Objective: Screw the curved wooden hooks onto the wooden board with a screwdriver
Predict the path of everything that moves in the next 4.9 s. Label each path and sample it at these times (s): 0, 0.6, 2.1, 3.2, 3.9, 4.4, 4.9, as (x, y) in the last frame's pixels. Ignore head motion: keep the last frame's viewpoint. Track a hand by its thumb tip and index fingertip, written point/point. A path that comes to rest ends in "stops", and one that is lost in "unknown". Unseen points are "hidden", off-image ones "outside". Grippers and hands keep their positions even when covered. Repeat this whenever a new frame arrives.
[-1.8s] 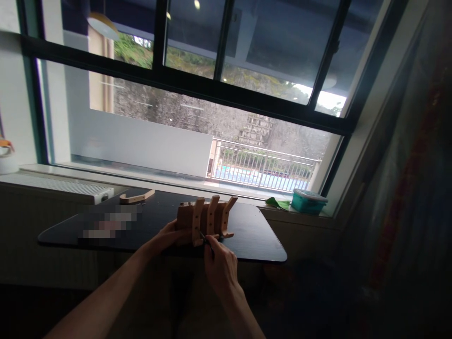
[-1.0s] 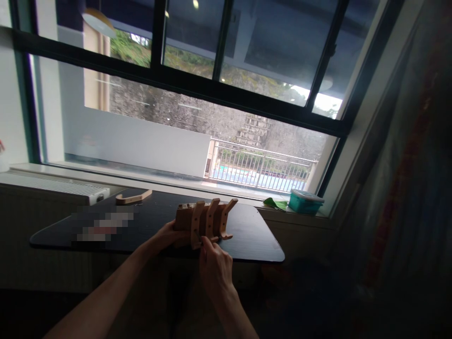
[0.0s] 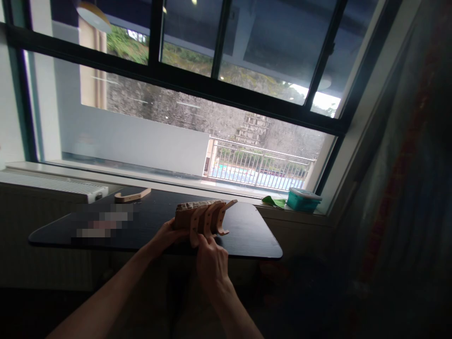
small black screwdriver: (215, 240) (205, 238) (207, 240) (208, 238) (203, 238) (211, 238) (203, 239)
right hand: (205, 246)/(195, 238) (204, 242)/(202, 233) (205, 240)/(204, 238) (207, 237)/(202, 235) (202, 242)/(199, 244) (206, 240)/(208, 229) (204, 242)/(201, 239)

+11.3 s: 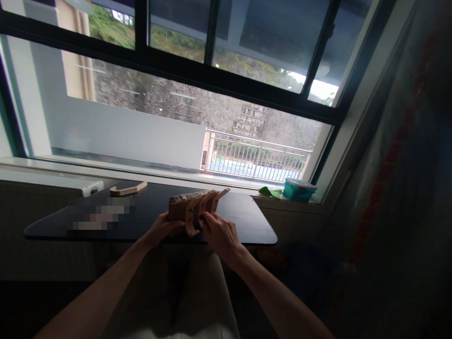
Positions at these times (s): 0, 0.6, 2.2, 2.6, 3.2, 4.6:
small black screwdriver: (201, 219) (199, 220) (201, 233) (195, 232) (213, 226) (216, 227)
left hand: (186, 223)/(184, 219) (186, 224)/(183, 220) (182, 214)/(183, 213) (182, 214)/(184, 213) unknown
right hand: (204, 222)/(202, 219) (201, 223)/(197, 215) (203, 237)/(199, 228) (199, 236)/(196, 233) (210, 232)/(205, 229) (207, 229)/(205, 228)

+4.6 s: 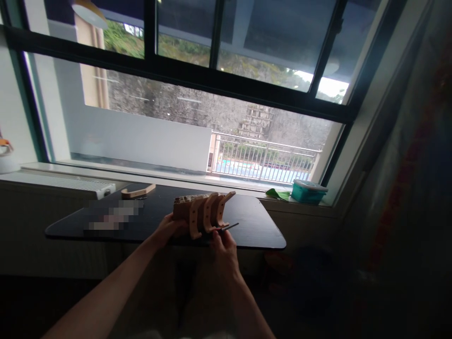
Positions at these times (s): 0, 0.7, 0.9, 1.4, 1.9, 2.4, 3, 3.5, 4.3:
small black screwdriver: (222, 230) (204, 228) (204, 229) (203, 228) (202, 228) hidden hidden (204, 227) hidden
right hand: (214, 232)/(211, 230) (207, 234)/(202, 227) (206, 232)/(202, 225) (203, 233)/(196, 231) (205, 229)/(198, 226) (200, 233)/(194, 228) (201, 234)/(195, 231) (199, 227)/(196, 225) (201, 234)/(195, 233)

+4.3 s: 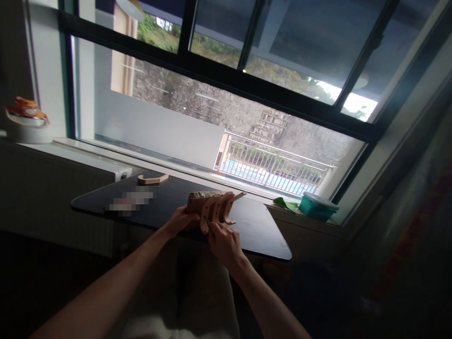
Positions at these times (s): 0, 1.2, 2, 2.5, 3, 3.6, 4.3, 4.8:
right hand: (213, 232)/(207, 229) (211, 226)/(209, 222) (212, 224)/(208, 221) (215, 233)/(210, 222) (215, 231)/(211, 227) (215, 225)/(210, 223) (215, 232)/(210, 234) (222, 224)/(214, 225)

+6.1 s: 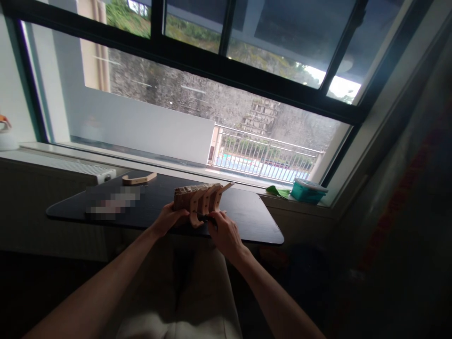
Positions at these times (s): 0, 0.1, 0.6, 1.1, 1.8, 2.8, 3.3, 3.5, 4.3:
right hand: (210, 221)/(207, 216) (210, 223)/(203, 218) (204, 218)/(201, 219) (204, 227)/(198, 222) (205, 222)/(207, 216) (203, 226)/(201, 214) (205, 215)/(200, 217) (203, 220)/(201, 216) (202, 220)/(198, 214)

